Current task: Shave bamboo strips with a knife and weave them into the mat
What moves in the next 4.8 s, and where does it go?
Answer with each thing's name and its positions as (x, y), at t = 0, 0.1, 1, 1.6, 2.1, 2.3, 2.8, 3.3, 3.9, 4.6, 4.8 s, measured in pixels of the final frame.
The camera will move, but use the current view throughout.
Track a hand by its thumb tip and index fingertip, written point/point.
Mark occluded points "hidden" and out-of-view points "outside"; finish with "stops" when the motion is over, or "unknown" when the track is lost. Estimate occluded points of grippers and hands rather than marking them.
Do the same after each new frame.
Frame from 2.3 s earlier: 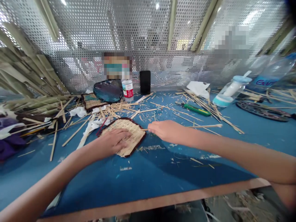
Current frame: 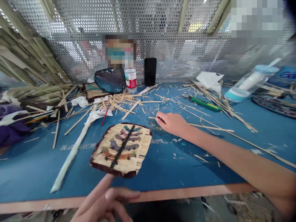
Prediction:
woven bamboo mat with brown rim: (122, 146) (126, 151) (127, 146) (135, 147) (144, 147) (148, 147) (148, 144) (147, 140) (126, 127) (123, 126) (123, 126)
long flat bamboo strip: (192, 125) (191, 125) (192, 125) (192, 124) (193, 126) (195, 124) (194, 124) (194, 122) (195, 120) (202, 125) (190, 125)
right hand: (158, 119)/(159, 121) (158, 119)/(159, 121) (158, 118)/(158, 119) (157, 119)/(158, 120) (158, 119)/(159, 120) (161, 116)/(160, 117) (161, 116)/(159, 118) (162, 114)/(158, 114) (158, 126)/(150, 126) (159, 130)/(151, 130) (156, 128)/(148, 128)

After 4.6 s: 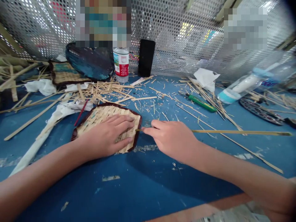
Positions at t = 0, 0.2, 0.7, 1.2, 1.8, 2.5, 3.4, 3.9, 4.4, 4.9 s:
long flat bamboo strip: (213, 131) (197, 130) (140, 139) (155, 138) (138, 144) (151, 144) (148, 133) (146, 134) (144, 134) (153, 145)
green and black utility knife: (200, 103) (200, 103) (200, 103) (200, 103) (190, 100) (177, 111) (168, 134) (173, 124) (172, 134) (198, 98)
left hand: (131, 139)/(134, 128) (131, 139)/(134, 128) (165, 165)/(169, 156) (175, 116)/(169, 127) (151, 126)/(150, 129) (156, 146)/(155, 156) (155, 137)/(148, 140) (156, 136)/(147, 139) (154, 137)/(145, 139) (158, 148)/(153, 156)
right hand: (157, 133)/(145, 133) (152, 131)/(142, 131) (162, 162)/(154, 149) (202, 87)/(196, 84) (190, 106)/(185, 100) (176, 118)/(175, 117) (164, 142)/(162, 129) (168, 126)/(169, 114) (174, 136)/(166, 126) (194, 104)/(192, 104)

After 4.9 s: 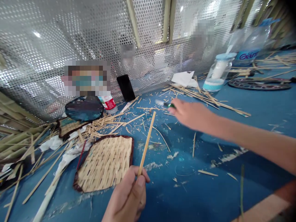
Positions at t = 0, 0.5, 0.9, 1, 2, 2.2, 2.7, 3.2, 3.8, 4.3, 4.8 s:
long flat bamboo strip: (141, 168) (138, 165) (141, 168) (139, 166) (138, 165) (138, 166) (137, 168) (136, 163) (140, 180) (140, 181) (147, 172)
green and black utility knife: (171, 106) (168, 120) (164, 133) (163, 153) (170, 111) (158, 154) (177, 104) (159, 147) (162, 135) (161, 155) (174, 110)
left hand: (144, 170)/(146, 180) (141, 166)/(145, 171) (144, 172)/(149, 178) (143, 169)/(148, 175) (141, 167)/(145, 173) (142, 165)/(145, 172) (141, 168)/(145, 175) (142, 167)/(145, 175) (139, 161)/(146, 165) (145, 162)/(142, 170) (149, 175)/(148, 184)

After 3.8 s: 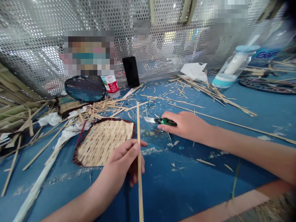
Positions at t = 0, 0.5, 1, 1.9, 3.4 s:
long flat bamboo strip: (140, 160) (139, 161) (147, 154) (159, 166) (145, 156)
green and black utility knife: (164, 122) (162, 141) (181, 98) (187, 90) (164, 143)
left hand: (140, 142)/(146, 147) (146, 144)/(141, 152) (149, 156)/(146, 165) (151, 167)/(149, 166) (148, 156)/(148, 159)
right hand: (158, 128)/(163, 122) (158, 148)/(161, 139) (172, 104)/(179, 106) (178, 95)/(185, 102) (156, 152)/(164, 145)

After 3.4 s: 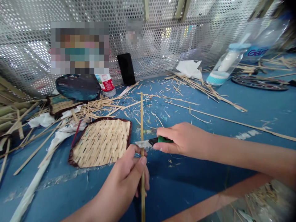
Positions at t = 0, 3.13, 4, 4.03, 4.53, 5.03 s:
long flat bamboo strip: (142, 154) (140, 147) (139, 146) (139, 147) (139, 145) (137, 145)
green and black utility knife: (161, 141) (166, 124) (169, 101) (172, 97) (160, 134) (168, 114)
left hand: (145, 154)/(145, 157) (143, 148)/(144, 153) (140, 149)/(141, 149) (140, 149)/(141, 149) (140, 147)/(141, 148) (137, 146)/(139, 145)
right hand: (152, 150)/(161, 143) (160, 120)/(168, 124) (164, 102)/(173, 109) (166, 98)/(175, 106) (150, 143)/(162, 140) (163, 115)/(170, 119)

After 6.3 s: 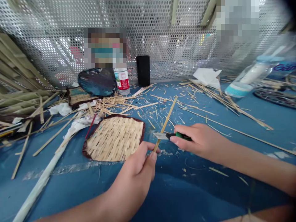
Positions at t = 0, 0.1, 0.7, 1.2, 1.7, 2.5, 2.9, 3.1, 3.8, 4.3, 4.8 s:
long flat bamboo strip: (156, 147) (155, 148) (156, 150) (156, 149) (157, 149) (156, 147) (159, 155) (157, 151) (154, 144) (151, 139) (153, 145)
green and black utility knife: (178, 136) (177, 137) (178, 138) (190, 111) (179, 144) (209, 97) (212, 94) (178, 137) (208, 95) (180, 123) (182, 125)
left hand: (155, 151)/(159, 155) (155, 153)/(159, 158) (155, 155)/(158, 157) (156, 154)/(157, 155) (157, 151)/(155, 154) (154, 150)/(157, 154) (159, 157)/(160, 163) (156, 152)/(155, 157) (153, 148)/(154, 153) (152, 143)/(153, 147) (153, 147)/(154, 151)
right hand: (167, 145)/(178, 147) (169, 135)/(179, 136) (167, 147)/(176, 145) (184, 113)/(193, 122) (172, 145)/(181, 147) (193, 102)/(199, 113) (198, 95)/(201, 107) (172, 136)/(181, 137) (197, 95)/(204, 108) (173, 123)/(183, 127) (173, 128)/(184, 132)

